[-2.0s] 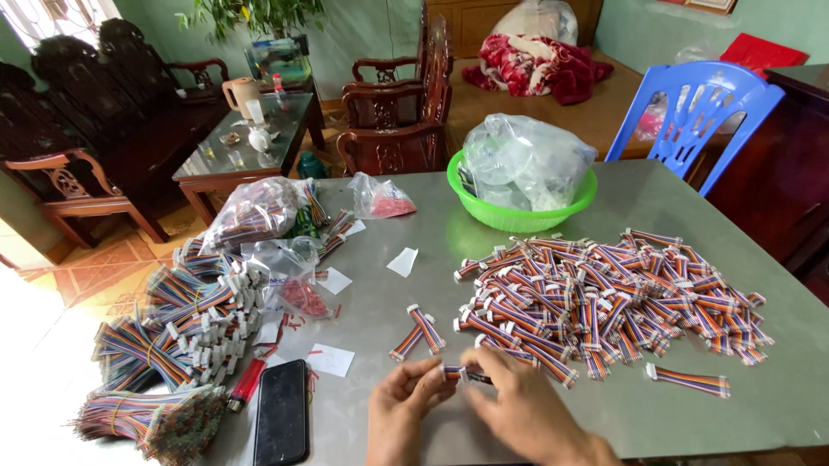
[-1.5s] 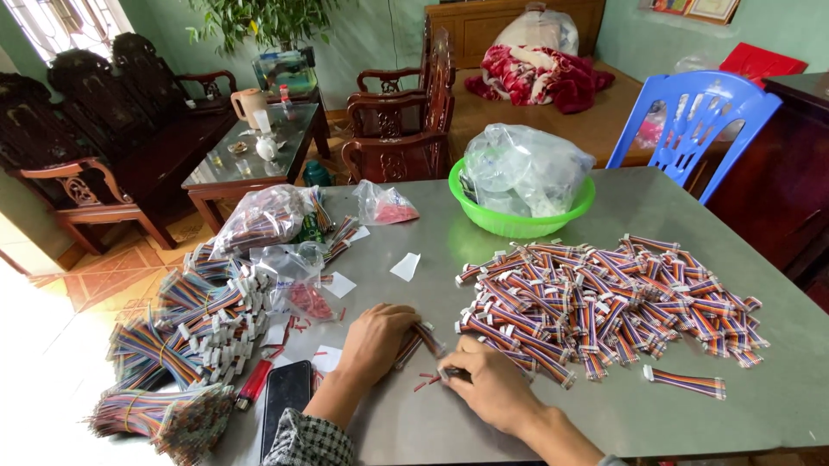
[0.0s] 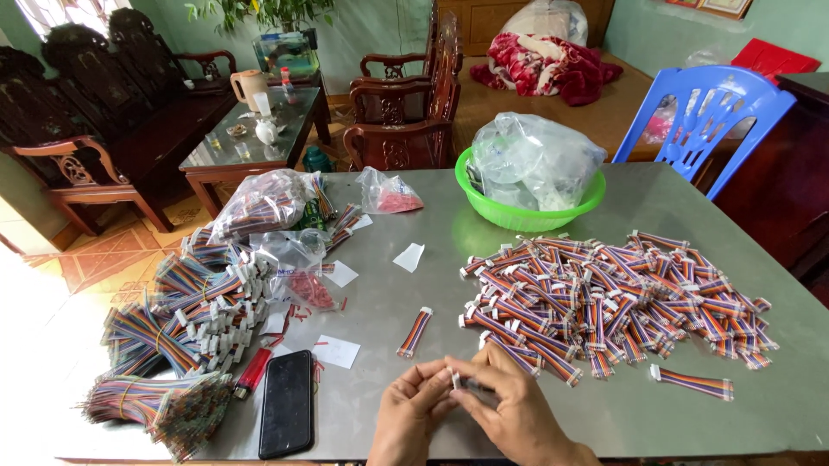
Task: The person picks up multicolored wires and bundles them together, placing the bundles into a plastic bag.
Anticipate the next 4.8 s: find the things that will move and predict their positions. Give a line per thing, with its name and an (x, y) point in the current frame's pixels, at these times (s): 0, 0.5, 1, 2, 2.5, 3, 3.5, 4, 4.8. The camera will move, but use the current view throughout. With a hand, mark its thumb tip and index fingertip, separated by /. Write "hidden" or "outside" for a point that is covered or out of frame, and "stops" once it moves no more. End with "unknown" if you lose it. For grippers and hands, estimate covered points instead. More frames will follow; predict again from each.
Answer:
small black connector tool: (471, 384) (473, 382) (480, 348) (465, 332) (480, 382) (472, 383) (469, 375) (460, 351) (493, 324)
short multicolored ribbon cable: (414, 331) (414, 331) (414, 331) (394, 330) (453, 362) (446, 376) (452, 369) hidden hidden
left hand: (447, 374)/(452, 363) (453, 379)/(454, 372) (444, 346)/(448, 340) (383, 317)/(398, 304) (435, 363)/(441, 348) (447, 370)/(453, 363) (451, 372)/(450, 365) (426, 344)/(427, 330) (441, 314)/(405, 284)
right hand: (456, 390)/(445, 358) (470, 381)/(485, 395) (489, 360)/(482, 352) (466, 343)/(456, 337) (475, 370)/(461, 353) (456, 384)/(446, 358) (466, 371)/(478, 385) (457, 358)/(466, 357) (489, 330)/(494, 326)

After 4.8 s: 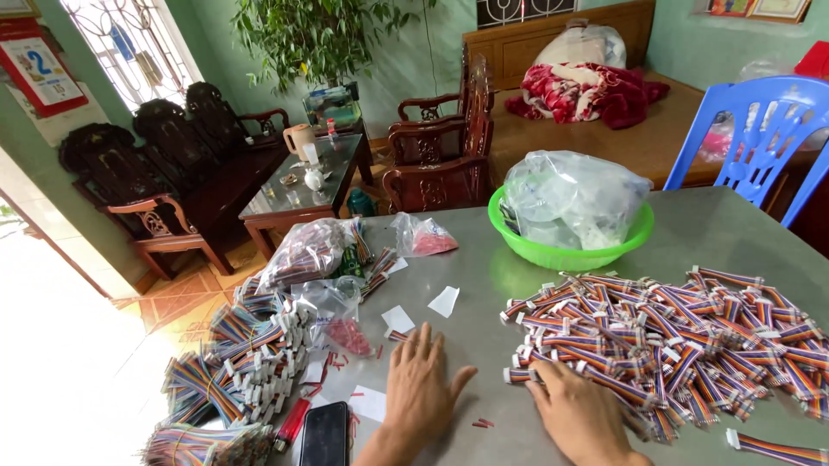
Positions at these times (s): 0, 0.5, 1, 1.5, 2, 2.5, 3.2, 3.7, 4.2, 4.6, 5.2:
short multicolored ribbon cable: (398, 337) (421, 343) stops
short multicolored ribbon cable: hidden hidden (423, 306) (434, 310) (434, 310) (434, 310) (434, 310) (434, 310) (434, 310) (434, 310) (448, 335)
open clear plastic bag of red pieces: (334, 317) (334, 317) (334, 317) (334, 317) (341, 314) (360, 254) (386, 280) stops
white paper slip: (368, 403) (368, 403) (368, 403) (368, 403) (368, 403) (368, 403) (368, 403) (377, 381) (386, 361) (413, 360) (460, 383)
left hand: (476, 366)/(439, 332) (395, 300)/(388, 281) (427, 297)/(400, 292) (442, 304)/(419, 273) (350, 295)/(316, 268) (348, 232)/(345, 228) (390, 357)/(367, 341) (406, 378)/(359, 353) (427, 389)/(369, 352) (444, 387)/(386, 343) (470, 341)/(454, 332)

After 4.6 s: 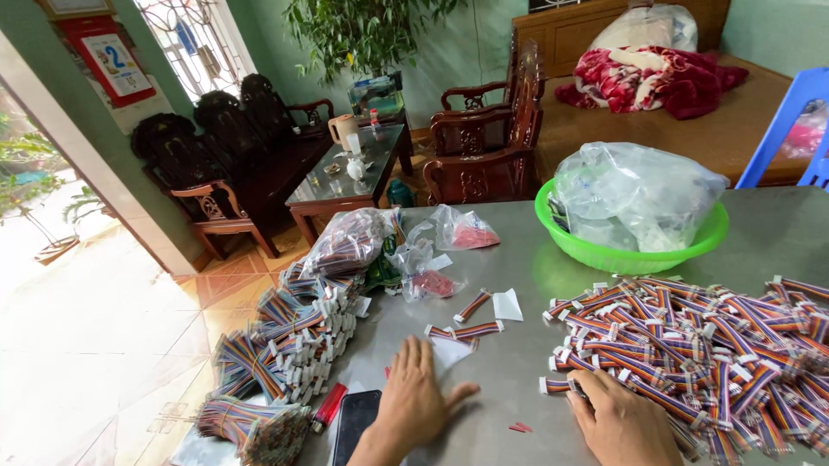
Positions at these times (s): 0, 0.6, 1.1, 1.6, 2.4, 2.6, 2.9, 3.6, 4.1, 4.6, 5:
small black connector tool: (578, 388) (579, 390) (577, 391) (574, 392) (586, 383) (593, 384) (589, 393) (599, 421) (529, 435) (551, 416) (525, 434)
short multicolored ribbon cable: (448, 335) (448, 335) (448, 335) (448, 335) (458, 370) (459, 376) (454, 381) (443, 390) (436, 396) (463, 400) (485, 403)
short multicolored ribbon cable: (473, 306) (488, 332) (437, 362) stops
open clear plastic bag of red pieces: (425, 272) (425, 272) (432, 281) (375, 249) (370, 304) stops
white paper slip: (449, 353) (497, 382) (497, 382) (497, 382) (497, 382) (497, 382) (484, 381) (452, 380) (451, 394) stops
left hand: (480, 385)/(423, 335) (510, 339)/(493, 329) (411, 286)/(425, 270) (357, 245)/(360, 235) (497, 331)/(502, 319) (463, 344)/(475, 334) (508, 405)/(525, 378) (449, 390)/(437, 388) (438, 361)/(426, 357) (437, 348)/(442, 345) (427, 324)/(442, 313)
right hand: (571, 398)/(574, 381) (572, 399)/(573, 380) (572, 398)/(575, 386) (572, 396)/(575, 389) (582, 390)/(586, 383) (587, 389)/(588, 380) (577, 398)/(584, 372) (594, 427)/(585, 408) (521, 441)/(523, 432) (545, 421)/(543, 417) (541, 445)/(534, 437)

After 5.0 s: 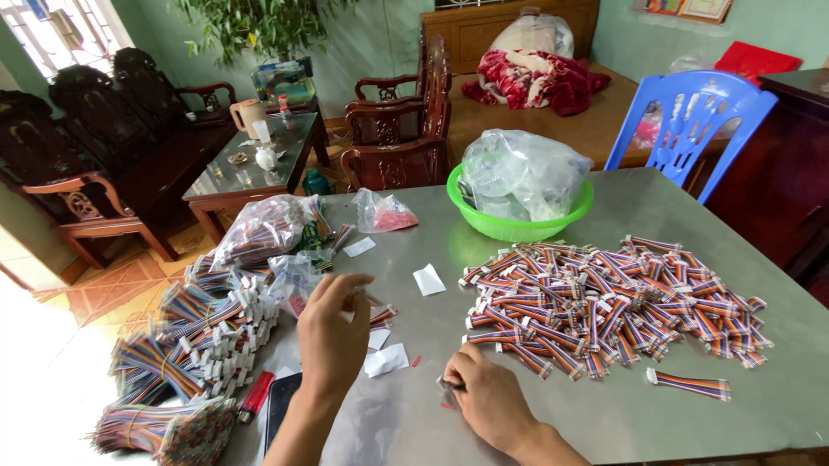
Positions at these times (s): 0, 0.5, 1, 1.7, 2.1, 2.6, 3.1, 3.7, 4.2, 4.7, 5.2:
small black connector tool: (451, 384) (507, 380) (485, 404) (488, 396) (475, 395) (479, 370) (452, 401) (499, 385) (489, 395) (485, 385) (479, 389)
short multicolored ribbon cable: (415, 364) (442, 363) (462, 389) (462, 393) (461, 392) hidden hidden hidden hidden hidden hidden
short multicolored ribbon cable: (380, 316) (380, 316) (380, 316) (380, 316) (380, 316) (380, 316) (366, 313) (450, 347) (457, 384) stops
left hand: (358, 293)/(372, 281) (413, 374)/(411, 359) (451, 389)/(452, 376) (456, 392)/(458, 383) (461, 392)/(462, 385) (437, 365)/(439, 359) (350, 320)/(352, 320) (436, 369)/(429, 361) (460, 386)/(462, 378) (460, 384)/(460, 376) (465, 389)/(466, 382)
right hand: (465, 391)/(458, 384) (484, 386)/(474, 376) (482, 402)/(464, 375) (480, 397)/(497, 406) (478, 397)/(488, 407) (495, 381)/(483, 374) (447, 409)/(452, 405) (488, 388)/(469, 374) (473, 393)/(464, 377) (480, 387)/(500, 400) (480, 394)/(496, 406)

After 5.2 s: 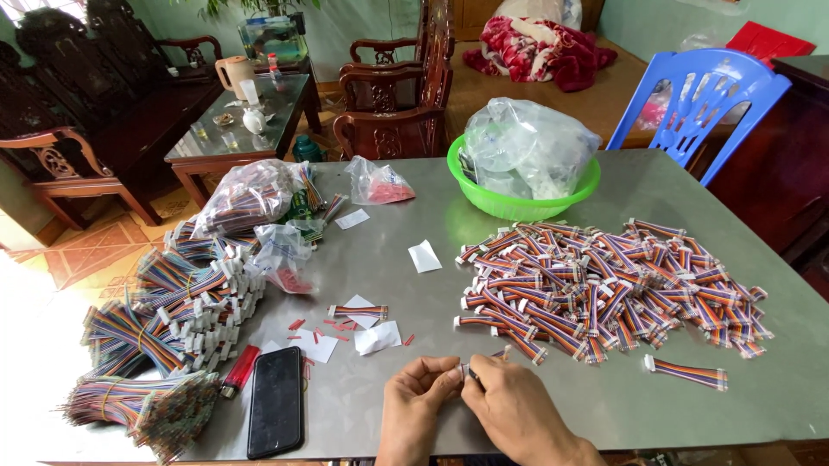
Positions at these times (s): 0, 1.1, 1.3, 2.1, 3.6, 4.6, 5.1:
small black connector tool: (471, 373) (418, 335) (418, 339) (470, 380) (464, 372) (513, 361) (512, 394)
short multicolored ribbon cable: (359, 311) (354, 309) (362, 311) (445, 365) (452, 366) (469, 375) (471, 397)
left hand: (458, 372)/(459, 365) (327, 315)/(333, 310) (335, 311)/(343, 301) (440, 363)/(444, 355) (450, 370)/(449, 363) (441, 365)/(420, 361) (443, 368)/(441, 355)
right hand: (472, 378)/(488, 391) (417, 342)/(410, 336) (421, 345)/(418, 342) (460, 375)/(448, 358) (463, 373)/(476, 383) (486, 377)/(502, 386) (479, 436)/(482, 386)

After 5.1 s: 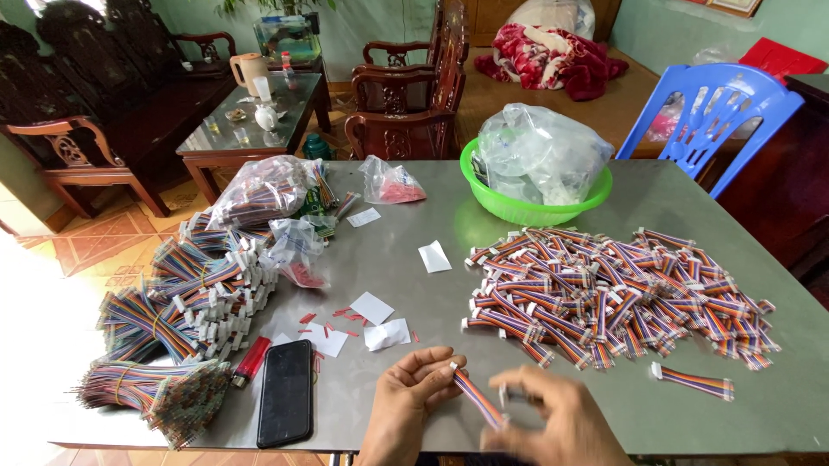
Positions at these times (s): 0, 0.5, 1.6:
small black connector tool: (518, 396) (501, 391) (507, 387)
short multicolored ribbon cable: (478, 396) (488, 414) (494, 407)
right hand: (484, 436)/(488, 386) (473, 404)/(482, 406) (481, 401)/(504, 411)

